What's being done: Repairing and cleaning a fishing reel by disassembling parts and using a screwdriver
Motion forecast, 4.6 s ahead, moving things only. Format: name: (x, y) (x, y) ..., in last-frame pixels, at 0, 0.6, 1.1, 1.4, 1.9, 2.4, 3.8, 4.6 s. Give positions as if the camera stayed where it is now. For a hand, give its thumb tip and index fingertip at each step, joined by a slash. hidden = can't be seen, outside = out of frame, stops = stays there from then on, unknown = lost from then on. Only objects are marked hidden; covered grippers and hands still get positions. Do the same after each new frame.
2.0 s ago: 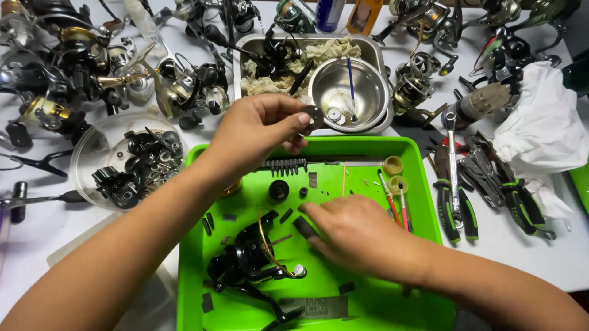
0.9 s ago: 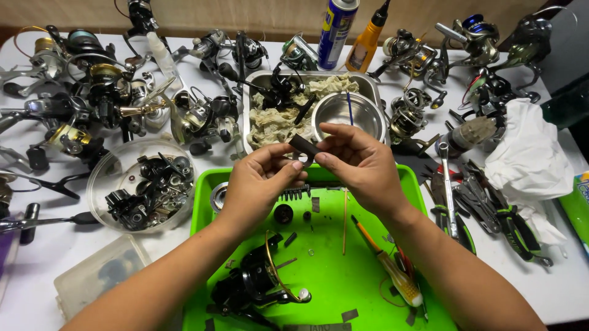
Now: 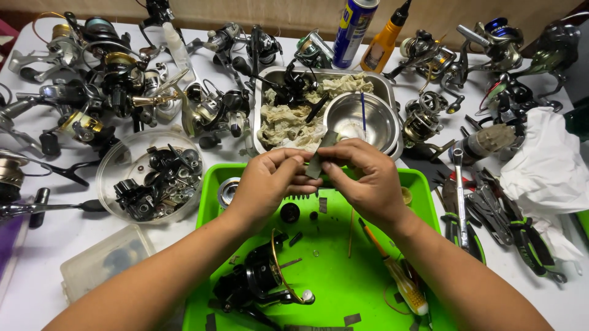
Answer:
round dark metal washer: (320, 156) (324, 155) (321, 160) (326, 165) (326, 159) (327, 167) (321, 177) hidden
folded dark sandpaper strip: (321, 154) (303, 148) (308, 152) (316, 164) (300, 152) (316, 166) stops
left hand: (303, 160)/(315, 158) (298, 151)/(301, 147) (307, 156)/(304, 150) (314, 165)/(316, 155) (300, 152)/(302, 150) (314, 166)/(317, 161) (313, 166)/(316, 166) (314, 167)/(321, 169)
right hand: (325, 164)/(319, 152) (331, 158)/(336, 128) (330, 160)/(325, 148) (327, 164)/(324, 142) (335, 158)/(331, 166) (334, 159)/(330, 174) (323, 168)/(324, 192) (320, 173)/(323, 198)

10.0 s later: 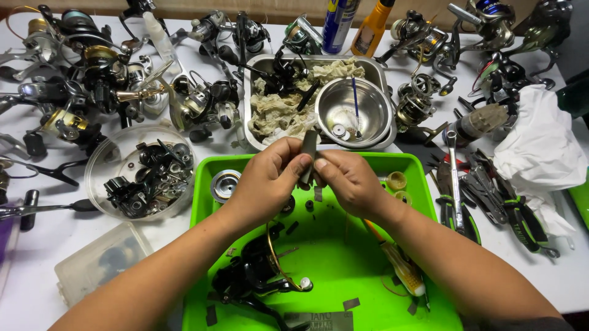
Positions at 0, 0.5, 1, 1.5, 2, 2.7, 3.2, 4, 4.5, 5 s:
round dark metal washer: hidden hidden hidden hidden hidden hidden (313, 155) (319, 152) (307, 144) (311, 160)
folded dark sandpaper strip: (308, 154) (309, 155) (310, 155) (307, 153) (307, 152) (308, 156) (300, 143) (302, 145) (296, 144) (294, 144)
left hand: (308, 155)/(313, 157) (314, 157)/(318, 156) (313, 159)/(317, 155) (307, 153)/(313, 157) (307, 154)/(311, 162) (309, 154)/(313, 158) (297, 142)/(305, 154) (300, 145)/(301, 141) (302, 144)/(301, 133) (296, 141)/(300, 140)
right hand: (317, 160)/(323, 187) (319, 158)/(325, 186) (318, 157)/(324, 184) (317, 159)/(324, 187) (312, 163)/(318, 190) (321, 156)/(324, 184) (323, 151)/(324, 178) (328, 148)/(333, 172) (307, 153)/(306, 155) (319, 152)/(315, 163)

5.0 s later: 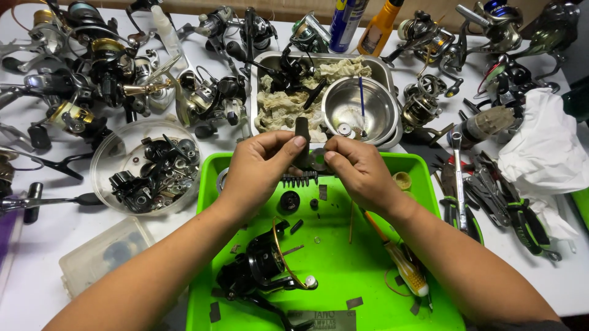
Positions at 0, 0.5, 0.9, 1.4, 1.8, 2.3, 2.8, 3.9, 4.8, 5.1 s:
folded dark sandpaper strip: (302, 143) (307, 154) (310, 154) (313, 152) (316, 149) (314, 148) (313, 149) (316, 156) stops
left hand: (304, 140)/(307, 138) (311, 150)/(314, 145) (310, 151)/(316, 154) (312, 151)/(318, 156) (314, 151)/(318, 164) (313, 153)/(318, 164) (315, 152)/(316, 163) (315, 158)/(317, 157) (314, 158)/(318, 153) (316, 157)/(319, 149)
right hand: (327, 151)/(322, 162) (326, 150)/(327, 168) (324, 156)/(325, 178) (323, 159)/(327, 179) (313, 164)/(325, 188) (315, 164)/(321, 191) (315, 163)/(321, 190) (316, 161)/(332, 186) (324, 159)/(336, 180) (327, 154)/(337, 177)

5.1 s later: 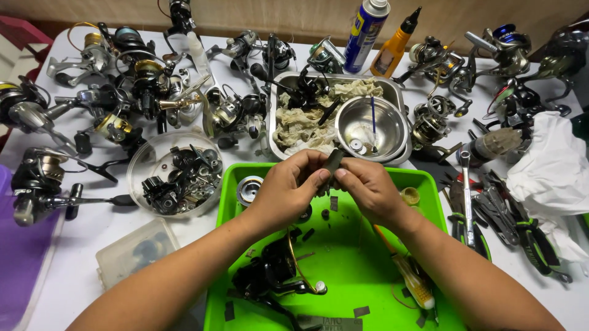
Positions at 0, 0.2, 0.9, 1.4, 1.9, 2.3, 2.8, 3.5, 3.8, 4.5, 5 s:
left hand: (328, 171)/(331, 164) (320, 165)/(325, 170) (329, 173)/(334, 164) (325, 166)/(331, 168) (325, 169)/(329, 177) (327, 169)/(332, 173) (329, 165)/(333, 170) (329, 166)/(332, 173) stops
right hand: (338, 168)/(347, 190) (325, 178)/(338, 201) (337, 170)/(341, 193) (332, 172)/(339, 194) (326, 181)/(338, 201) (330, 174)/(339, 196) (331, 172)/(337, 195) (331, 176)/(335, 198) (332, 176)/(336, 199) (331, 174)/(339, 197) (335, 175)/(342, 199)

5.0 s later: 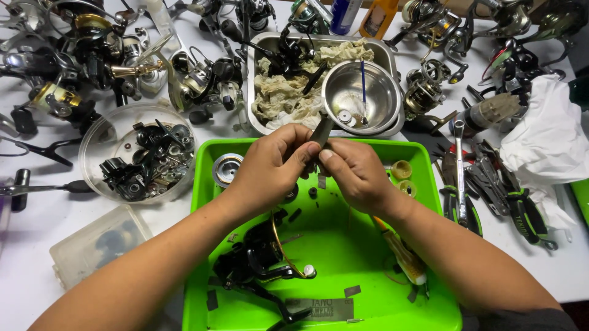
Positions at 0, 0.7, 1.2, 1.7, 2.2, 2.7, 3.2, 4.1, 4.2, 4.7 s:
round dark metal washer: hidden hidden hidden hidden hidden (319, 142) (325, 140) (316, 129) (319, 132) (325, 145)
folded dark sandpaper strip: (318, 140) (315, 140) (320, 140) (317, 142) (317, 142) (306, 125) (300, 120) (303, 136) (305, 137) (312, 143)
left hand: (316, 143)/(317, 150) (318, 147)/(321, 145) (320, 146)/(321, 150) (319, 146)/(322, 145) (322, 145)/(323, 147) (307, 129)/(314, 140) (301, 125)/(304, 127) (305, 134)/(305, 126) (305, 136)/(306, 124) (315, 140)/(316, 134)
right hand: (323, 148)/(332, 175) (322, 148)/(328, 174) (328, 148)/(333, 174) (327, 143)/(332, 170) (328, 143)/(333, 170) (327, 140)/(326, 167) (331, 136)/(331, 164) (324, 128)/(319, 133) (327, 131)/(322, 136) (330, 140)/(330, 151)

